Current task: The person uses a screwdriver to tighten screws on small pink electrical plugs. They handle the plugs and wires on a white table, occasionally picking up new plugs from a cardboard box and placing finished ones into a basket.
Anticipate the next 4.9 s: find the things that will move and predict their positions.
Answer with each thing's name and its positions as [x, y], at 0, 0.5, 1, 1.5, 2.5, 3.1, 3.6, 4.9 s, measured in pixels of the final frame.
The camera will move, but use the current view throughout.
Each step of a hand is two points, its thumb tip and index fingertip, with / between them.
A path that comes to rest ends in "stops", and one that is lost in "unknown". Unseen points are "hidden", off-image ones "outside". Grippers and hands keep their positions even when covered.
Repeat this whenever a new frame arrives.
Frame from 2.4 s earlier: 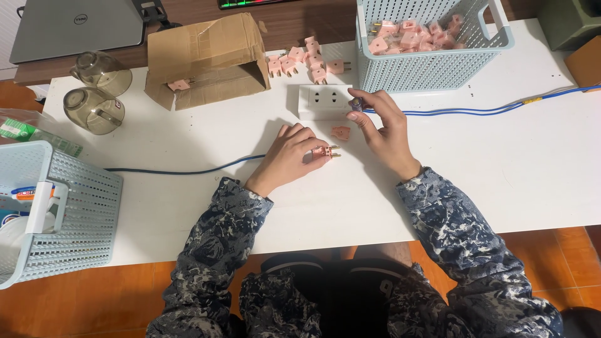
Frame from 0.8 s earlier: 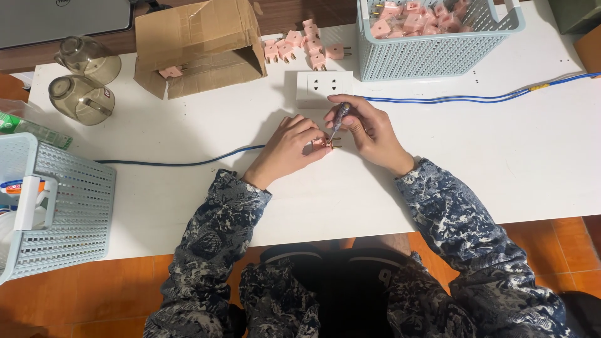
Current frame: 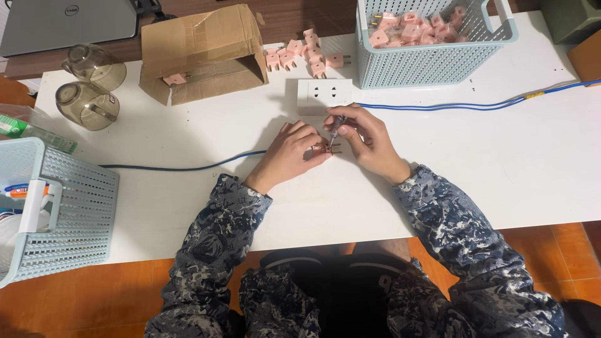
clear-handled tester screwdriver: [336, 127] [333, 132] [333, 126] [332, 129] [336, 126] [347, 107] [336, 115] [334, 115]
left hand: [329, 157]/[322, 147] [329, 156]/[323, 147] [330, 157]/[322, 147] [330, 155]/[323, 145] [330, 156]/[326, 145] [285, 134]/[285, 122] [278, 137]/[275, 126] [273, 136]/[271, 143]
right hand: [338, 128]/[328, 110] [327, 138]/[322, 119] [335, 131]/[328, 108] [331, 135]/[323, 114] [332, 132]/[325, 108] [347, 107]/[357, 93] [347, 120]/[339, 110] [344, 107]/[340, 98]

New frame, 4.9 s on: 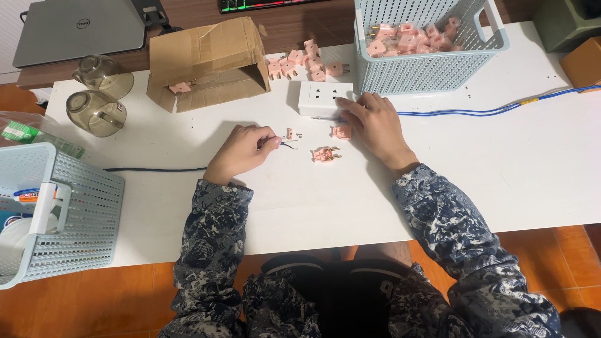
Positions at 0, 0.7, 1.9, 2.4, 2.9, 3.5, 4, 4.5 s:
dark blue cable with stripped ends: [190, 169] [184, 166] [184, 159] [184, 158] [190, 161] [192, 160] stops
pink plug cover: [341, 132] [341, 132] [335, 131] [327, 124] [322, 126] stops
left hand: [275, 141]/[273, 148] [276, 134]/[272, 142] [277, 127]/[275, 139] [289, 131]/[288, 139] [312, 153]/[300, 148] [311, 154]/[303, 154] stops
right hand: [345, 113]/[340, 104] [405, 67]/[429, 47] [335, 138]/[341, 126] [324, 162]/[327, 143] [326, 133]/[331, 125] [327, 146]/[329, 138] stops

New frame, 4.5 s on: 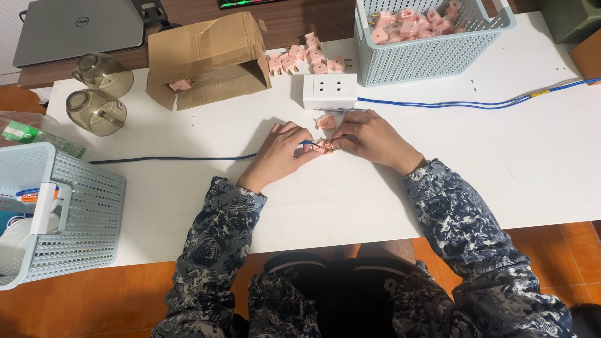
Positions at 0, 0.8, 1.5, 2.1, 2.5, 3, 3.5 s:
brass plug pin: [332, 141] [324, 139] [322, 139] [327, 133] stops
left hand: [315, 154]/[306, 151] [313, 144]/[306, 147] [314, 140]/[305, 144] [316, 139]/[304, 143] [305, 127]/[303, 135] [312, 132]/[306, 143] [313, 133]/[308, 144]
right hand: [332, 143]/[335, 136] [326, 143]/[326, 137] [325, 143]/[321, 137] [322, 144]/[321, 139] [330, 132]/[330, 126] stops

